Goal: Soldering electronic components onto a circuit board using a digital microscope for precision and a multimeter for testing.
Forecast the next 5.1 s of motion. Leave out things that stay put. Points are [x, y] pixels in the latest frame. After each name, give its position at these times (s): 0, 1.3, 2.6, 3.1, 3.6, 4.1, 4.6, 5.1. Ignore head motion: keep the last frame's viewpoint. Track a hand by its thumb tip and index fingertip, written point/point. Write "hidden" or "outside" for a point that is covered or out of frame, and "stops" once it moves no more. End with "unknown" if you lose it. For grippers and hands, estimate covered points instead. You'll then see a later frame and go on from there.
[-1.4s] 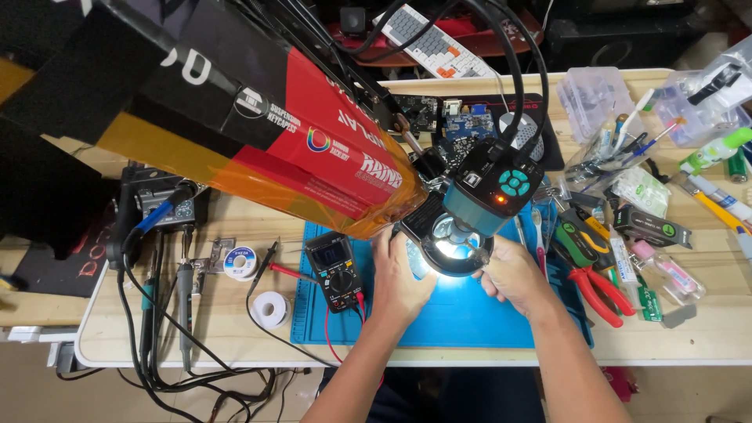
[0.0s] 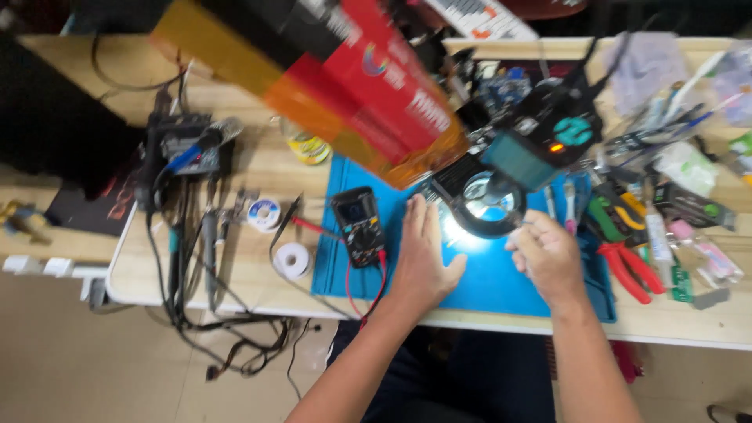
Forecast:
blue-handled soldering iron: [188, 155] [188, 155] [465, 422] [572, 325] [555, 294] [551, 290] stops
left hand: [458, 258]/[435, 206] [117, 225]/[126, 212] unknown
right hand: [513, 233]/[506, 228] [505, 275]/[504, 279] outside/[472, 396] [556, 306]/[551, 286] [529, 262]/[524, 251] [525, 264]/[520, 251] stops

